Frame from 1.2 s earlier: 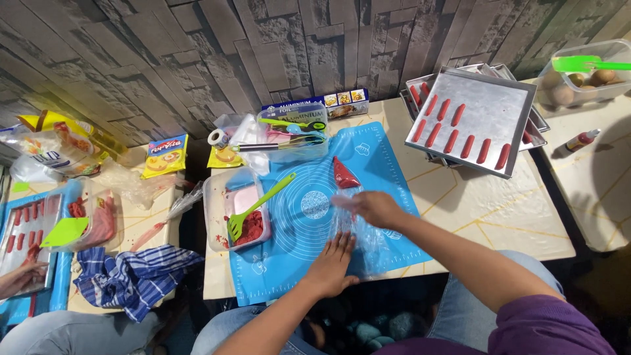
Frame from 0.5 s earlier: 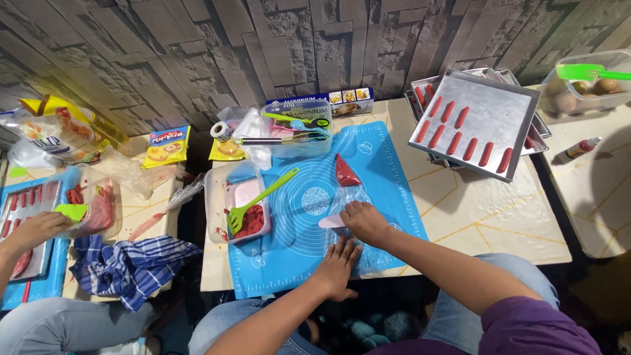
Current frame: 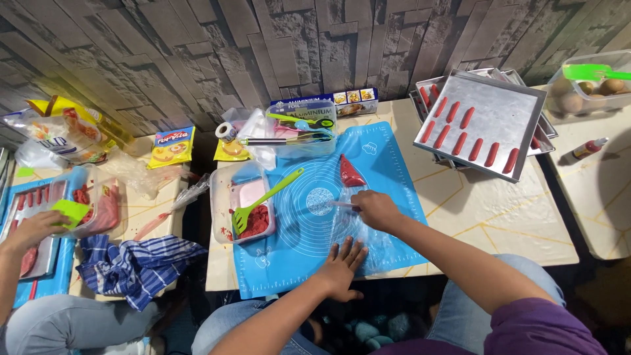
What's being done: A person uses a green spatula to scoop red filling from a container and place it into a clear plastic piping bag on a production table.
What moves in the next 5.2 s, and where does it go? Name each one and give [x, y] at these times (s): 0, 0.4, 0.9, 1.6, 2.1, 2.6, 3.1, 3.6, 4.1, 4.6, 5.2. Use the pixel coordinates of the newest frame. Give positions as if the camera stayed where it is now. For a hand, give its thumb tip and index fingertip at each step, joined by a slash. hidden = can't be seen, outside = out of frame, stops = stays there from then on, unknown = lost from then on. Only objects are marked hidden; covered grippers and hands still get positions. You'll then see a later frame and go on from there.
pale pink plastic scraper: [343, 204] [331, 228] [347, 192] [369, 210] [374, 185] [382, 180] [369, 203] [350, 227] [345, 214] [353, 194] [350, 226]
left hand: [363, 296]/[367, 248] [361, 301]/[366, 251] [364, 285]/[357, 263] [374, 241]/[379, 236] [372, 215]/[366, 221] [367, 216]/[365, 217] [384, 270]/[390, 257] [385, 293]/[389, 255] [377, 293]/[391, 250] [381, 270]/[392, 244] [374, 268]/[381, 263]
right hand: [359, 209]/[357, 209] [349, 225]/[345, 224] [357, 202]/[356, 197] [382, 215]/[380, 212] [388, 196]/[386, 191] [394, 189]/[391, 184] [385, 206]/[382, 208] [368, 228]/[360, 217] [361, 210]/[355, 203] [365, 198]/[363, 199] [373, 229]/[364, 226]

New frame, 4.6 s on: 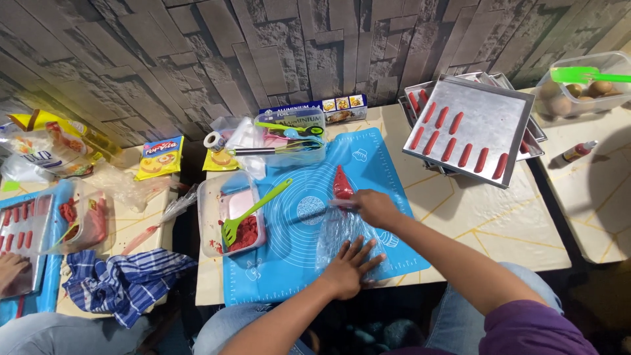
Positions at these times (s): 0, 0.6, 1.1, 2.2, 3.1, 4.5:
pale pink plastic scraper: [344, 203] [343, 236] [334, 230] [352, 236] [343, 207] [324, 224]
left hand: [374, 281]/[384, 254] [367, 280]/[374, 274] [373, 284]/[379, 283] [368, 284]/[380, 281] [373, 284]/[383, 282] [336, 272]/[339, 265]
right hand: [357, 207]/[355, 208] [365, 239]/[357, 236] [350, 227]/[345, 221] [379, 233]/[369, 234] [356, 203]/[357, 204] [340, 220]/[338, 221]

